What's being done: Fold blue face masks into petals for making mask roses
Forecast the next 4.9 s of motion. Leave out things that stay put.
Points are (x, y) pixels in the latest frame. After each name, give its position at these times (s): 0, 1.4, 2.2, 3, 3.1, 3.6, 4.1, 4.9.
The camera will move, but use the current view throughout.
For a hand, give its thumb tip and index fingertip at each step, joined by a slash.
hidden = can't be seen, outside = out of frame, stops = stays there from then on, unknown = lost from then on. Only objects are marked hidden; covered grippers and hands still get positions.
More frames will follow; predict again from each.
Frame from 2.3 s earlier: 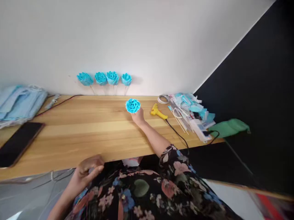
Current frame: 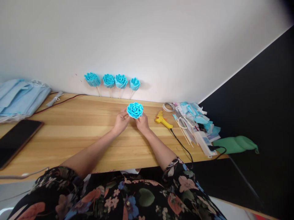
blue mask rose on a stick: (135, 111) (136, 110) (159, 92) (147, 84) (147, 84) (147, 84) (145, 84) (145, 83)
left hand: (135, 114)/(135, 117) (134, 113)/(133, 119) (128, 111)/(131, 107) (130, 112)/(132, 109) (130, 112)/(132, 109) (130, 112)/(133, 109) (131, 112)/(133, 110) (131, 112)/(134, 112)
right hand: (132, 114)/(130, 117) (132, 114)/(131, 118) (142, 97)/(140, 95) (140, 93)/(141, 95) (141, 94)/(141, 95) (142, 94)/(143, 95) (140, 94)/(143, 97) (131, 92)/(132, 95)

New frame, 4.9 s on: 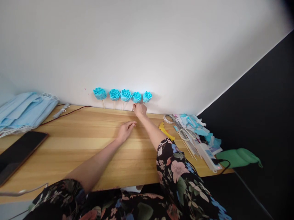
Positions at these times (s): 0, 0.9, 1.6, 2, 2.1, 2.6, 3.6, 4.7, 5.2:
left hand: (134, 124)/(137, 124) (134, 125)/(137, 125) (134, 125)/(137, 125) (134, 125)/(137, 126) (134, 125)/(137, 126) (135, 126)/(136, 128) (115, 104)/(113, 101) (133, 122)/(132, 126) (131, 127)/(130, 128)
right hand: (134, 104)/(135, 107) (142, 107)/(143, 110) (143, 105)/(144, 107) (142, 105)/(143, 107) (143, 106)/(144, 109) (138, 119)/(139, 121) (136, 125)/(135, 128) (142, 120)/(136, 126) (135, 126)/(133, 132)

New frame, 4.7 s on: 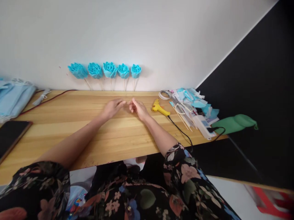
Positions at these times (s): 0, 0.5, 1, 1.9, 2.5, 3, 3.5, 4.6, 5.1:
strip of folded blue petals: hidden hidden hidden hidden hidden (204, 105) (172, 101) (117, 135) (103, 139)
left hand: (124, 101)/(123, 106) (122, 107)/(123, 108) unknown
right hand: (132, 97)/(128, 105) (125, 104)/(125, 111) (128, 100)/(122, 107) (142, 90)/(128, 91) (191, 93)/(194, 88) (209, 100)/(206, 102) (175, 91)/(170, 89) unknown

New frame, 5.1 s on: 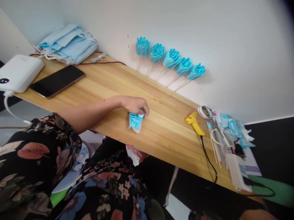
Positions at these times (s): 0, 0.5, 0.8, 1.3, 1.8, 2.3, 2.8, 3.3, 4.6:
strip of folded blue petals: (136, 122) (136, 123) (141, 127) (136, 127) (132, 130) stops
stack of cut mask pieces: hidden hidden hidden (251, 125) (199, 117) (152, 126) (152, 126) (152, 126) (158, 140)
left hand: (141, 114)/(146, 122) (147, 125)/(157, 120) (145, 138)/(157, 134) (146, 136)/(152, 134) (152, 129)/(161, 122) (153, 129)/(168, 111) (158, 108)/(164, 100) (158, 105)/(164, 103) (149, 115)/(154, 111)

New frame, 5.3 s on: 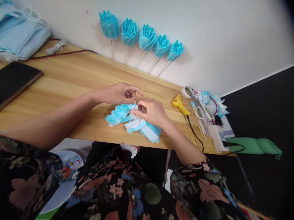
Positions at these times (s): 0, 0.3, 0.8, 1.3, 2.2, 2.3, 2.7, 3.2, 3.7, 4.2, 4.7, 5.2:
strip of folded blue petals: (119, 114) (119, 114) (119, 114) (142, 94) (151, 90) (153, 90) (167, 84) (167, 84) (160, 86) (150, 88) (147, 90) (148, 83)
small blue-white mask square: (123, 123) (123, 123) (123, 123) (123, 123) (135, 101) (135, 100) (137, 96) (138, 111) (124, 109) stops
left hand: (136, 103)/(143, 98) (133, 99)/(140, 96) (136, 101)/(140, 95) (141, 89)/(144, 77) (139, 106)/(145, 82) (138, 105)/(145, 84) (137, 104)/(145, 88) (143, 106)/(138, 114) (140, 88)/(137, 85) (139, 91)/(133, 93) (136, 89)/(133, 90) (133, 85)/(138, 79)
right hand: (130, 111)/(138, 111) (134, 106)/(137, 111) (142, 99)/(137, 103) (149, 91)/(146, 96) (149, 93)/(154, 81) (152, 90)/(156, 82) (163, 86)/(166, 87) (163, 86)/(165, 88) (157, 88)/(157, 89) (155, 90)/(151, 84) (152, 91)/(152, 87) (152, 95)/(149, 97)

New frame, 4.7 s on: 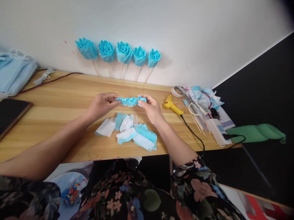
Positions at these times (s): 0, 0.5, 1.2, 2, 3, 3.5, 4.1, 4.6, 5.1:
strip of folded blue petals: (131, 101) (130, 96) (130, 100) (128, 105) (129, 109) (131, 109) (131, 109) (128, 109) (132, 103)
left hand: (122, 102)/(120, 103) (117, 98)/(122, 92) (120, 96)/(121, 95) (123, 100)/(123, 87) (127, 108)/(127, 106) (126, 108)/(127, 109) (127, 110)/(126, 111) (125, 107)/(126, 102) (122, 97)/(121, 90)
right hand: (138, 100)/(138, 96) (138, 104)/(135, 107) (139, 100)/(137, 97) (136, 101)/(134, 95) (130, 109)/(127, 99) (130, 109)/(127, 99) (130, 107)/(128, 101) (129, 110)/(127, 99) (135, 102)/(135, 94)

